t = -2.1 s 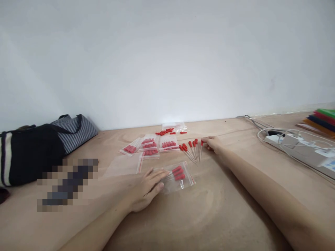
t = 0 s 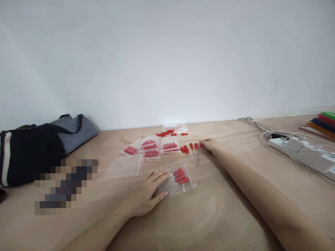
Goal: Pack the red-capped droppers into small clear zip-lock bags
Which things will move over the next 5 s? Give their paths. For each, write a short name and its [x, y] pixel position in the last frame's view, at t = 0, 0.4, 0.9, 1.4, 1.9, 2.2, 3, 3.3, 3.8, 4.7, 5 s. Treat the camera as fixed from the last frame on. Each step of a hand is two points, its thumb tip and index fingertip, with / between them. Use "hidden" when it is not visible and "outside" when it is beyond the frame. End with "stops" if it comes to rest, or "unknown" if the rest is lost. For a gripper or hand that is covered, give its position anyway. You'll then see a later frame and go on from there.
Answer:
clear zip-lock bag: [178, 181] [178, 180] [177, 180] [176, 179] [173, 180] [172, 179] [173, 183] [175, 187] [175, 186] [177, 183] [178, 172]
red-capped dropper: [200, 152] [206, 164] [205, 164] [190, 180] [180, 183] hidden hidden hidden hidden hidden hidden
left hand: [166, 192]/[172, 175] [164, 191]/[166, 169] [162, 197]/[166, 170] [166, 196]/[166, 171] [165, 195]/[166, 171] [165, 195]/[167, 171] [164, 196]/[168, 173] [163, 201]/[168, 174] [166, 192]/[174, 176] [170, 186]/[180, 176] [174, 184]/[178, 175]
right hand: [199, 142]/[201, 145] [216, 152]/[215, 158] [214, 153]/[214, 158] [201, 174]/[201, 174] [191, 180]/[189, 174] [187, 173]/[189, 174] [187, 185]/[189, 180] [192, 197]/[192, 191] [185, 189]/[189, 193] [194, 183]/[191, 179] [196, 188]/[189, 180]

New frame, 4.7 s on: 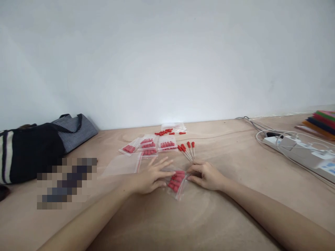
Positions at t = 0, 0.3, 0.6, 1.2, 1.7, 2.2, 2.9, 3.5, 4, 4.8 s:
clear zip-lock bag: [174, 180] [175, 169] [172, 168] stops
left hand: [166, 182]/[177, 173] [171, 181]/[174, 172] [166, 186]/[171, 186] [164, 178]/[167, 181] [165, 179]/[168, 179] [166, 178]/[168, 178] [163, 175]/[166, 177] [164, 175]/[168, 176] [166, 176]/[172, 178] [163, 186]/[168, 177]
right hand: [190, 180]/[187, 176] [191, 185]/[185, 177] [188, 181]/[183, 180] [187, 179]/[184, 175] [185, 173]/[185, 176] [184, 173]/[184, 176] [178, 172]/[180, 174] [174, 172]/[178, 177] [175, 177]/[177, 179] [185, 169]/[183, 171]

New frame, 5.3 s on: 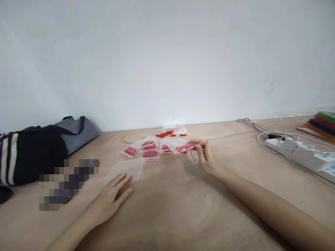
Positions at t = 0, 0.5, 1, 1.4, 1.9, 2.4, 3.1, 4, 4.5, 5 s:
clear zip-lock bag: [178, 145] [167, 144] stops
clear zip-lock bag: [127, 171] [162, 174] [166, 178] [167, 180] [166, 180] [165, 180] [165, 179] [168, 177] stops
red-capped dropper: [185, 156] [185, 156] [185, 156] [185, 156] [185, 156] [185, 156] [185, 156] [185, 156] [184, 151] [200, 161]
left hand: [130, 189]/[130, 177] [161, 192]/[168, 174] [177, 195]/[178, 177] [183, 192]/[180, 168] unknown
right hand: [198, 147]/[197, 148] [175, 144]/[176, 142] [194, 158]/[196, 159] [183, 153]/[186, 157] [192, 182]/[186, 179] [188, 187]/[182, 182] [193, 213]/[175, 189] [186, 158]/[184, 159] [183, 151]/[183, 149] [202, 155]/[206, 148]

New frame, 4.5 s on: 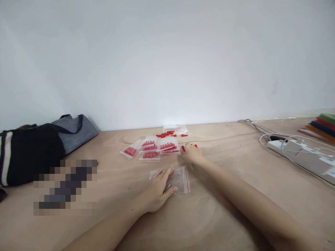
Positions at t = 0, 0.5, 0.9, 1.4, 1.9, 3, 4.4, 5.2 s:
clear zip-lock bag: [170, 181] [171, 180] [171, 180] [171, 180] [176, 181] stops
red-capped dropper: [186, 153] [202, 163] [186, 172] [174, 184] stops
red-capped dropper: [194, 157] [194, 157] [194, 157] [194, 157] [194, 157] [208, 160] [179, 188] [177, 186]
left hand: [176, 188]/[175, 168] [175, 187]/[176, 168] [175, 187]/[175, 166] [176, 186]/[176, 165] [168, 187]/[171, 171] [165, 192]/[170, 181] [167, 195]/[171, 180] [167, 196]/[171, 180]
right hand: [184, 152]/[184, 150] [204, 156]/[208, 149] [191, 166]/[191, 164] [186, 181]/[181, 162] [189, 178]/[185, 164] [204, 155]/[208, 143] [189, 189]/[187, 189] [192, 161]/[191, 162]

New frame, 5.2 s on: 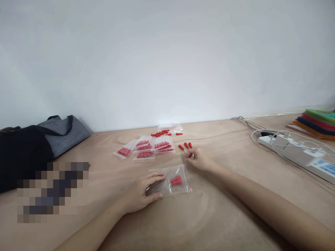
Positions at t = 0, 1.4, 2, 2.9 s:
red-capped dropper: [186, 153] [187, 164] [171, 177] hidden
left hand: [161, 195]/[166, 179] [161, 194]/[163, 171] [162, 194]/[164, 173] [162, 195]/[166, 178]
right hand: [187, 159]/[186, 161] [195, 156]/[198, 156] [178, 173]/[180, 170] [185, 146]/[189, 145]

